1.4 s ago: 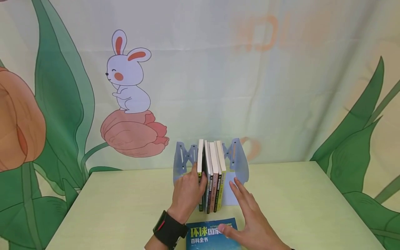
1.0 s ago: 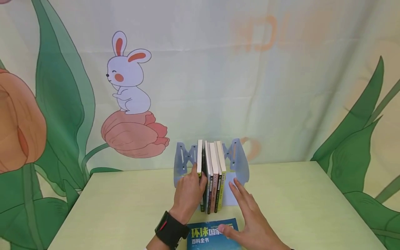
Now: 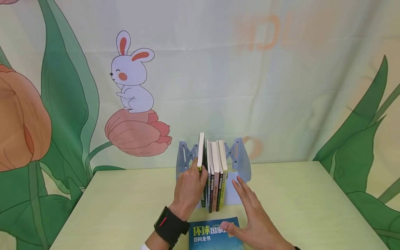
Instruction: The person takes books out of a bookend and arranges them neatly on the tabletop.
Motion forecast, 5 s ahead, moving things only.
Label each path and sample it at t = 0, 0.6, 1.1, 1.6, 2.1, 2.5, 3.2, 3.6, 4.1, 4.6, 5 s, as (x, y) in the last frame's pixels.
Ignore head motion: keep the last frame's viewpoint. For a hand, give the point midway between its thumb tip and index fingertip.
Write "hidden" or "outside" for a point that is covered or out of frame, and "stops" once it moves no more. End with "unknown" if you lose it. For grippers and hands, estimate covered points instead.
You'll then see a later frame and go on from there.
green Diary of a Wimpy Kid book: (201, 166) (201, 162) (199, 157) (199, 154) (200, 150) (199, 146) (198, 142) (198, 139) (196, 137) (195, 133) (196, 130)
left hand: (199, 158) (197, 156) (196, 152) (196, 148) (196, 144) (195, 141) (192, 138) (191, 136) (188, 135) (186, 134) (184, 133)

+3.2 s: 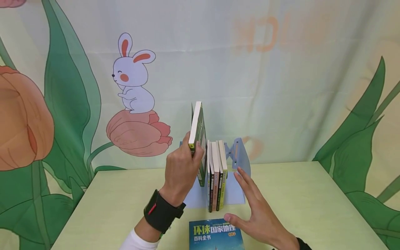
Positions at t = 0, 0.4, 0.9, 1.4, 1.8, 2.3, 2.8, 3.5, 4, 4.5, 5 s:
green Diary of a Wimpy Kid book: (198, 142) (198, 139) (196, 136) (195, 133) (196, 130) (195, 129) (194, 131) (196, 140) (198, 148) (203, 164) (207, 176)
left hand: (192, 137) (191, 136) (188, 135) (186, 134) (185, 133) (180, 137) (174, 142) (169, 142) (170, 145) (175, 155) (180, 163)

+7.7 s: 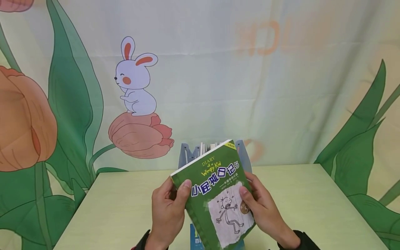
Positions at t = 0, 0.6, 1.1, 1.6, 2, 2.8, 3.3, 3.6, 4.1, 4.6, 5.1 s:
green Diary of a Wimpy Kid book: (215, 195) (218, 195) (222, 195) (223, 196) (223, 197) (220, 206) (220, 212) (220, 214) (219, 220) (219, 221) (219, 225)
left hand: (188, 172) (186, 171) (191, 180) (194, 185) (194, 184) (194, 189) (194, 194) (194, 198) (195, 204) (195, 206) (196, 208)
right hand: (230, 174) (235, 176) (239, 176) (241, 180) (240, 184) (236, 191) (234, 195) (234, 198) (234, 201) (232, 203) (231, 206)

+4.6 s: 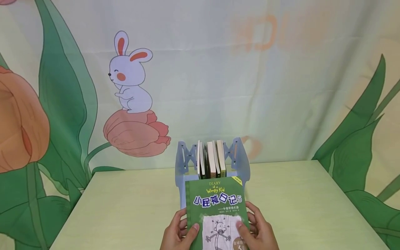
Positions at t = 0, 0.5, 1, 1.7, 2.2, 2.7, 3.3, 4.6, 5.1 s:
green Diary of a Wimpy Kid book: (217, 220) (217, 224) (217, 226) (216, 231) (216, 235) (217, 240) (217, 243) (217, 245) (215, 246)
left hand: (193, 205) (194, 207) (193, 210) (193, 217) (192, 224) (191, 230) unknown
right hand: (230, 201) (229, 204) (228, 207) (226, 213) (227, 220) (228, 227) (228, 231) (228, 233) (229, 228)

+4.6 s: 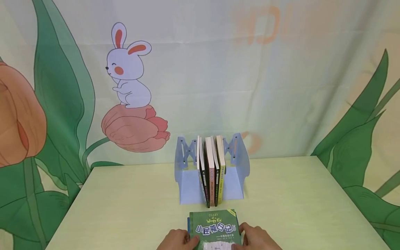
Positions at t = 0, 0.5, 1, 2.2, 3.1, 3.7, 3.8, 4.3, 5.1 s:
left hand: (190, 230) (189, 226) (190, 221) (199, 210) (198, 194) (195, 185) (195, 183) (194, 173) (194, 165)
right hand: (227, 228) (228, 224) (226, 223) (217, 215) (218, 206) (219, 202) (219, 202) (220, 198) (220, 197)

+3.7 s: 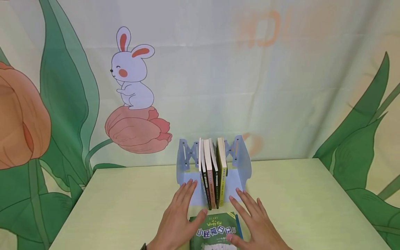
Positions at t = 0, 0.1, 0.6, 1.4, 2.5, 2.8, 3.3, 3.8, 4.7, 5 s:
left hand: (197, 186) (197, 184) (195, 174) (195, 167) (197, 166) (198, 166) (199, 164) (198, 164) stops

